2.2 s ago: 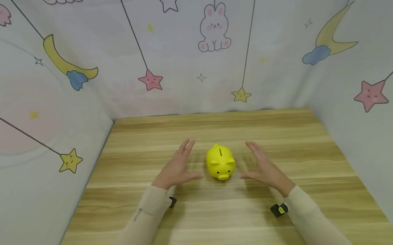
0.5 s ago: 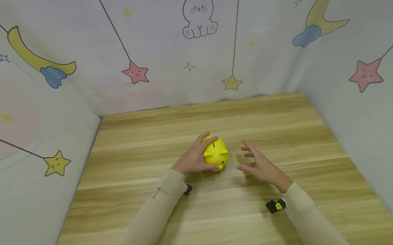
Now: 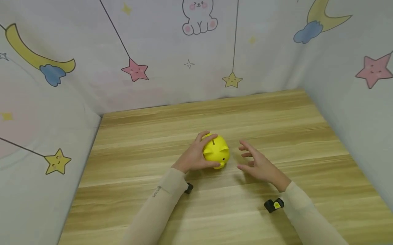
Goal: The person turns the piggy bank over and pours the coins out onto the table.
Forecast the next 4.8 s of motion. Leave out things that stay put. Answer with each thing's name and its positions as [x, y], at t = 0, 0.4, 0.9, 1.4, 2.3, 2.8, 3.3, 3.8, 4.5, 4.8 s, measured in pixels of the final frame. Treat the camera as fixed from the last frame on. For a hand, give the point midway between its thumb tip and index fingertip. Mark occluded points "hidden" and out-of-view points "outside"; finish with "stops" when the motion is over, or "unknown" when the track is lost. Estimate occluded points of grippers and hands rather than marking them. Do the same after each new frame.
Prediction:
yellow piggy bank: [216, 151] [216, 151] [217, 148] [215, 145] [216, 141] [217, 141] [220, 141] [220, 142] stops
left hand: [216, 149] [215, 146] [210, 139] [205, 135] [204, 134] [204, 133] [208, 134] [209, 136] stops
right hand: [234, 152] [234, 152] [232, 152] [230, 153] [227, 150] [228, 147] stops

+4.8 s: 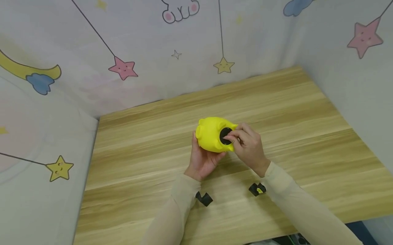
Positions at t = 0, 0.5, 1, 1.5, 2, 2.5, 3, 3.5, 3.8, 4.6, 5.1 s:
round black piggy bank plug: [227, 136] [226, 136] [228, 135] [231, 138] [232, 140] [232, 139] [230, 138] [233, 137] [238, 132] [255, 121] [259, 120]
right hand: [223, 136] [223, 136] [224, 132] [229, 135] [230, 138] [230, 137] [229, 136] [229, 136] [235, 130] [251, 121] [256, 120]

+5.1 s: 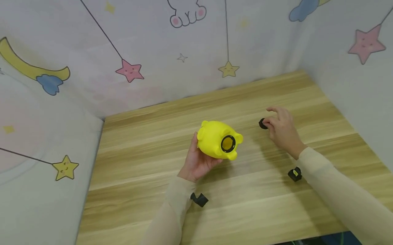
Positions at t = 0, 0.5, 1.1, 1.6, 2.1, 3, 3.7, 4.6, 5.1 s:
round black piggy bank plug: [264, 123] [266, 125] [265, 128] [264, 130] stops
right hand: [260, 124] [261, 125] [261, 128] [260, 130] [254, 125] [224, 124] [216, 135] [217, 138] [216, 139]

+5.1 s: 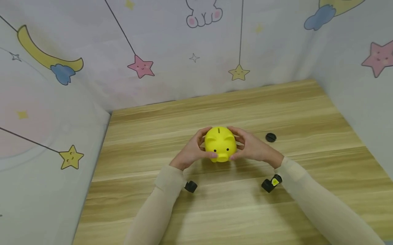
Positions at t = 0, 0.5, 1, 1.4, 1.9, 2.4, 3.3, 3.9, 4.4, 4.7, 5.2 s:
yellow piggy bank: [220, 144] [222, 143] [222, 139] [223, 137] [225, 136] [221, 143] [220, 140] [224, 138] [225, 136] [224, 139] [222, 141]
right hand: [223, 141] [225, 142] [226, 139] [231, 138] [233, 139] [225, 143] [226, 135] [230, 138] [232, 136] [230, 138] [228, 136]

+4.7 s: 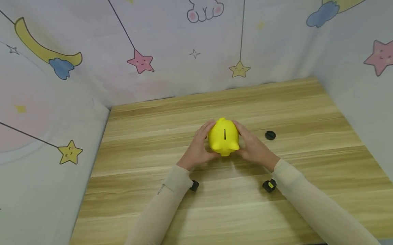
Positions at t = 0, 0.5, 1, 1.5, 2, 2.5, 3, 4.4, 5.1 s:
left hand: [215, 138] [211, 130] [210, 129] [214, 135] [214, 133] [210, 130] [213, 135] [211, 131] [211, 137]

